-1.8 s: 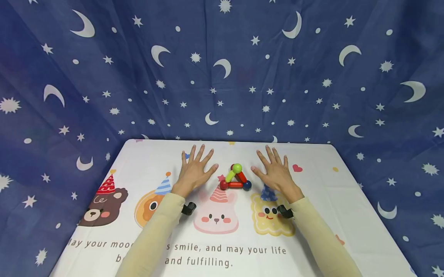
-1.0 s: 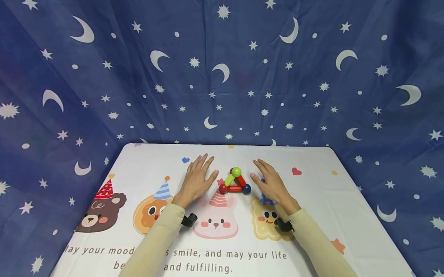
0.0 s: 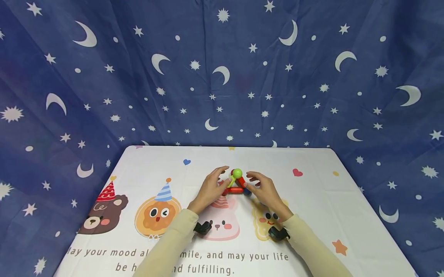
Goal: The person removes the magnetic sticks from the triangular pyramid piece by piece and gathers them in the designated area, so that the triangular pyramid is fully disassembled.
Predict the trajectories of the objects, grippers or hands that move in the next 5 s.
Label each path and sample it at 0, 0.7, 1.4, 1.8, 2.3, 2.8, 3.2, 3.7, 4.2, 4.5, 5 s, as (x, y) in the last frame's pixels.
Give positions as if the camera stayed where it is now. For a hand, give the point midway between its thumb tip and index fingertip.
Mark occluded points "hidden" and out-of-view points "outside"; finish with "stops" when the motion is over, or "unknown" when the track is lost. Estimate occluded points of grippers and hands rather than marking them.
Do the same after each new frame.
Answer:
green magnetic ball: (237, 173) (237, 172) (238, 173) (238, 173) (236, 172) (233, 170) (228, 169) (219, 169) (211, 173) (209, 176) (210, 180)
green magnetic stick: (231, 181) hidden hidden hidden hidden hidden hidden (222, 181) (218, 182) (217, 184) (219, 186)
green magnetic stick: hidden hidden hidden hidden hidden hidden hidden (226, 171) (220, 172) (218, 174) (219, 177)
red magnetic stick: (242, 182) (242, 179) (242, 179) (243, 180) (242, 179) (246, 180) (249, 181) (254, 183) (254, 181) (255, 180) (259, 181)
left hand: (230, 173) (236, 173) (238, 173) (238, 173) (236, 172) (233, 170) (228, 169) (219, 168) (210, 173) (209, 175) (210, 180)
right hand: (246, 178) (240, 179) (240, 180) (240, 180) (241, 179) (244, 181) (247, 181) (252, 183) (255, 182) (257, 180) (262, 181)

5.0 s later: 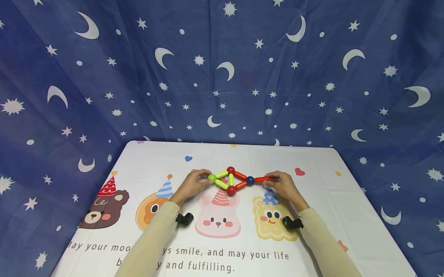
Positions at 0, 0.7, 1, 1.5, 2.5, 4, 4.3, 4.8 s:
green magnetic ball: (212, 178) (214, 178) (215, 178) (214, 179) (215, 179) (214, 177) (213, 174) (213, 168)
left hand: (212, 178) (213, 179) (214, 179) (214, 179) (214, 179) (213, 176) (212, 173) (212, 166)
right hand: (264, 179) (266, 181) (265, 178) (247, 175) (226, 182) (219, 188) stops

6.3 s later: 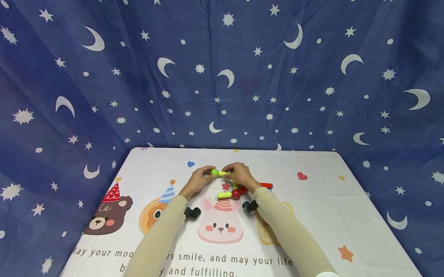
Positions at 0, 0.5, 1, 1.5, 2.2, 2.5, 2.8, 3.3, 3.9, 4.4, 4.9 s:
green magnetic ball: (215, 172) (215, 173) (213, 170) (202, 167) (189, 166) stops
left hand: (215, 172) (215, 172) (213, 169) (202, 167) (189, 165) (189, 167) (188, 167) (186, 165) (197, 172) (210, 182) (220, 192)
right hand: (222, 173) (222, 174) (222, 174) (222, 175) (222, 175) (222, 175) (222, 175) (225, 172) (234, 171) (236, 183) (234, 191)

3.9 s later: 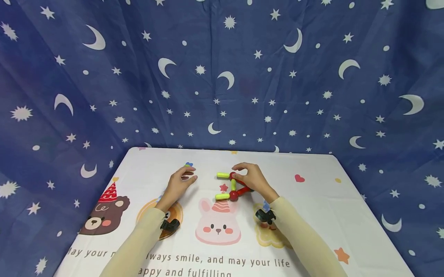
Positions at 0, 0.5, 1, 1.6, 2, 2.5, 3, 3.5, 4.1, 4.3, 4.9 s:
green magnetic stick: (223, 196) (223, 196) (223, 196) (223, 196) (215, 195) (201, 188) (191, 183) (185, 180) stops
left hand: (196, 173) (209, 183) (219, 193) (221, 197) (214, 196) (200, 189) (189, 183) (184, 180) (183, 180) (182, 179) (196, 179)
right hand: (232, 172) (235, 184) (233, 192) (232, 194) (233, 194) (233, 194) (233, 194) (233, 194) (233, 194) (233, 194) (241, 180)

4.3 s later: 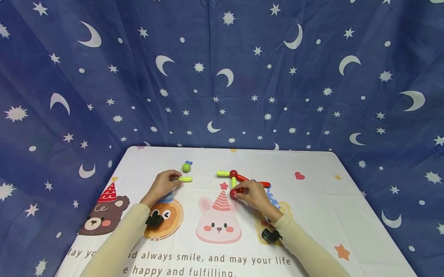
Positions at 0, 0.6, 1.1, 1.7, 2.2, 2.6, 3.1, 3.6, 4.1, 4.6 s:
green magnetic stick: (223, 174) (223, 174) (223, 174) (223, 174) (223, 174) (224, 174) (223, 174) (223, 175) (219, 176) (209, 180)
left hand: (182, 178) (196, 178) (210, 173) (217, 171) (221, 172) (222, 173) (222, 174) (222, 175) (217, 176) (207, 180)
right hand: (234, 193) (241, 178) (238, 172) (235, 169) stops

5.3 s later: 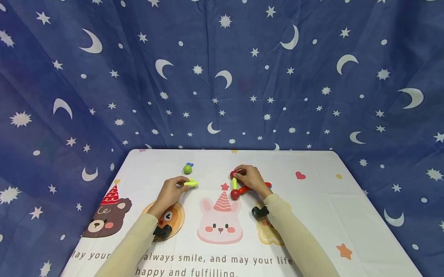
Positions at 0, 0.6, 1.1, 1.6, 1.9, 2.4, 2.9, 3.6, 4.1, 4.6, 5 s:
left hand: (189, 183) (185, 186) (186, 183) (195, 180) (203, 179) (220, 186) (230, 191) (235, 194) (234, 193) (231, 192) (227, 190)
right hand: (233, 173) (233, 173) (234, 172) (238, 167) (243, 170) (243, 181) (241, 187) (238, 192) (238, 192) (240, 194) (242, 196)

